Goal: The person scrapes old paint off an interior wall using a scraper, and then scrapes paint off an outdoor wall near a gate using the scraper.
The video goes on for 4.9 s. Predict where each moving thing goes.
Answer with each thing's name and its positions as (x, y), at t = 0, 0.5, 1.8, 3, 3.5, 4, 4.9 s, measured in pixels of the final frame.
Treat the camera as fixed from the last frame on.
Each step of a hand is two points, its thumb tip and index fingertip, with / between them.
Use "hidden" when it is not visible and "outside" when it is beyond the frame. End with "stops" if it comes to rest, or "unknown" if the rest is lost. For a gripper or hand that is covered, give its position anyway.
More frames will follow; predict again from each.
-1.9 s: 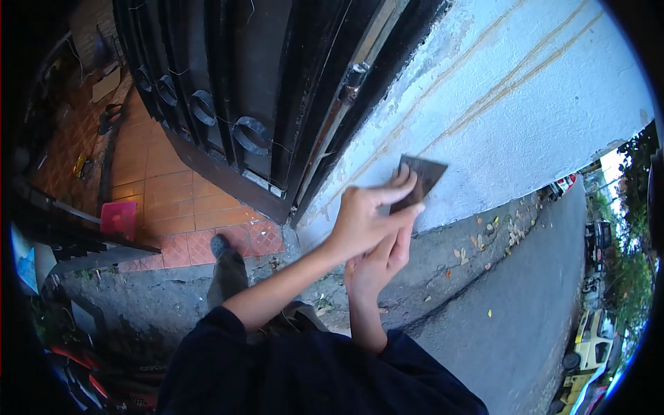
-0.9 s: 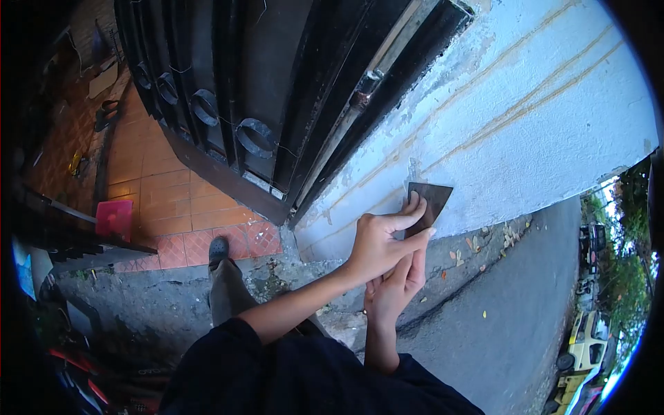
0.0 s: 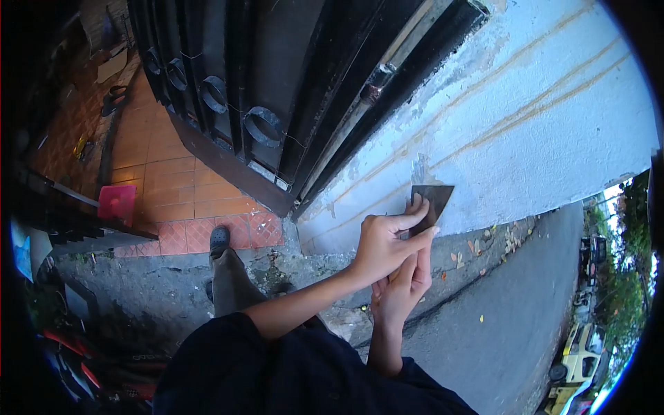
metal paint scraper with wooden handle: (427, 212) (420, 188) (427, 185) (419, 169) (418, 150) (429, 178) (434, 195)
left hand: (430, 225)/(424, 199) (425, 212)/(418, 187) (428, 201)/(426, 171) (419, 181)/(413, 158) (422, 174)/(414, 151) (428, 195)/(423, 166) (436, 211)/(432, 181)
right hand: (415, 243)/(420, 220) (410, 229)/(414, 204) (410, 214)/(420, 191) (404, 204)/(415, 183) (406, 195)/(417, 176) (409, 219)/(414, 198) (416, 226)/(430, 205)

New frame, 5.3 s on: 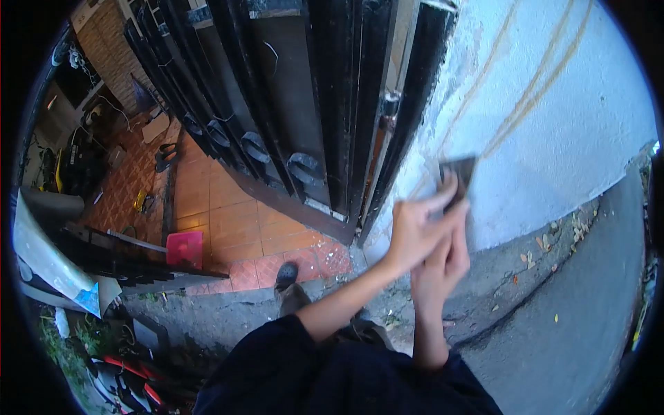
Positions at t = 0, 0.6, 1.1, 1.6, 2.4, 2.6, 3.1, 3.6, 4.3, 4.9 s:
metal paint scraper with wooden handle: (455, 185) (451, 177) (444, 179) (453, 227) (472, 221) (467, 237) (462, 199) (463, 189) (452, 165) (451, 161)
left hand: (458, 205)/(449, 179) (452, 198)/(444, 169) (446, 199)/(438, 173) (456, 251)/(452, 219) (474, 248)/(470, 214) (471, 258)/(468, 223) (464, 231)/(460, 198) (465, 212)/(460, 181) (460, 192)/(454, 171) (457, 187)/(453, 163)
right hand: (442, 232)/(448, 209) (444, 211)/(458, 185) (435, 221)/(442, 198) (441, 270)/(442, 248) (460, 262)/(462, 240) (454, 270)/(460, 248) (444, 245)/(456, 222) (449, 233)/(455, 208) (442, 207)/(451, 184) (437, 202)/(446, 181)

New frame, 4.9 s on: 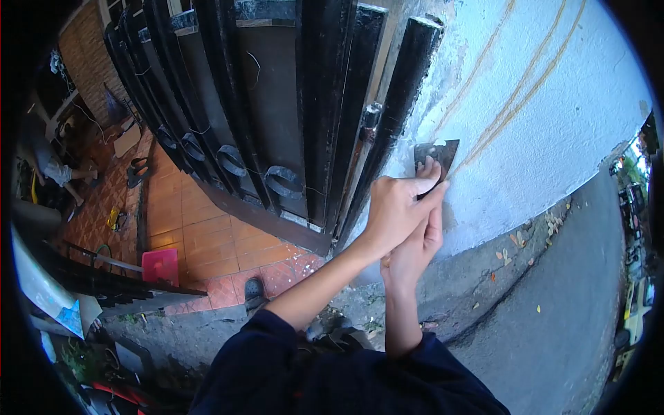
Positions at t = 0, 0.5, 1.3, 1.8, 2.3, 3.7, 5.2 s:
metal paint scraper with wooden handle: (433, 168) (433, 180) (429, 257) (459, 243) (460, 245) (447, 212) (462, 188)
left hand: (440, 192)/(435, 169) (437, 192)/(433, 173) (402, 262)/(401, 239) (459, 274)/(460, 235) (455, 273)/(463, 238) (445, 243)/(452, 209) (466, 222)/(468, 183)
right hand: (421, 207)/(428, 187) (424, 204)/(435, 182) (423, 297)/(414, 277) (433, 290)/(428, 281) (430, 284)/(424, 276) (420, 258)/(420, 245) (441, 246)/(444, 228)

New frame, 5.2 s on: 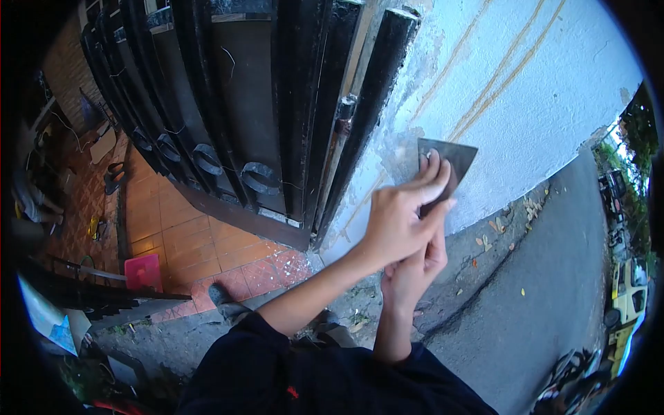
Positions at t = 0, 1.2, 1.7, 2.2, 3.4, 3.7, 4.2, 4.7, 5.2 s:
metal paint scraper with wooden handle: (440, 175) (424, 160) (417, 166) (416, 140) (438, 171) (421, 179) (344, 259) (432, 252) (439, 252)
left hand: (446, 209)/(446, 170) (438, 187)/(430, 152) (426, 190)/(426, 157) (425, 171)/(427, 138) (440, 195)/(452, 161) (420, 208)/(427, 175) (304, 270)/(297, 247) (385, 271)/(389, 243) (433, 279)/(442, 239)
right hand: (422, 234)/(424, 216) (401, 207)/(413, 185) (394, 213)/(408, 189) (398, 189)/(408, 170) (401, 214)/(423, 193) (385, 225)/(404, 204) (361, 280)/(362, 263) (421, 295)/(427, 265) (403, 281)/(400, 273)

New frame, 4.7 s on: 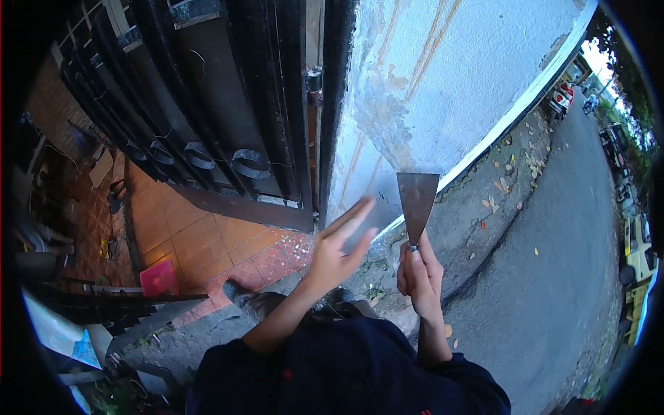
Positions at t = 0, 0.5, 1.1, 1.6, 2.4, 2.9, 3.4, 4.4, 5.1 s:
metal paint scraper with wooden handle: (417, 205) (425, 205) (418, 203) (421, 214) (445, 211) (442, 211) (439, 216) (442, 220) (398, 204)
left hand: (370, 229)/(369, 200) (420, 233)/(422, 189) (414, 229)/(428, 199) (420, 238)/(426, 204) (451, 242)/(444, 205) (443, 244)/(439, 209) (441, 244)/(437, 207) (413, 245)/(408, 211) (246, 309)/(238, 297)
right hand: (411, 251)/(415, 220) (393, 240)/(390, 232) (370, 233)/(383, 224) (394, 249)/(387, 244) (441, 260)/(425, 261) (430, 265)/(424, 250) (427, 262)/(423, 242) (434, 260)/(428, 239) (404, 244)/(394, 234)

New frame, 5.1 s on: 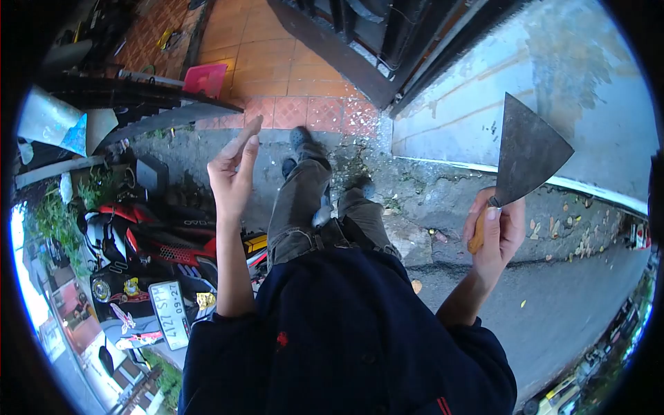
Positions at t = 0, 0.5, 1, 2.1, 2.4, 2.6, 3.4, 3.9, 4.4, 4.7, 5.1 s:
metal paint scraper with wooden handle: (523, 159) (504, 124) (544, 174) (559, 206) (579, 186) (575, 192) (600, 167) (591, 196) (613, 175) (623, 156) (610, 168)
left hand: (254, 141)/(255, 122) (230, 154)/(232, 138) (427, 139)/(450, 104) (536, 238)/(556, 181) (554, 223)/(572, 170) (553, 228)/(574, 176) (583, 219)/(595, 164) (573, 234)/(593, 184) (586, 221)/(607, 172) (597, 204)/(615, 152) (591, 212)/(611, 156)
right hand: (492, 207)/(490, 185) (473, 176)/(487, 137) (499, 205)/(508, 173) (501, 213)/(500, 202) (522, 199)/(518, 186) (522, 205)/(518, 195) (537, 195)/(546, 178) (538, 205)/(562, 190) (539, 197)/(562, 180) (552, 177)/(567, 161) (553, 186)/(565, 170)

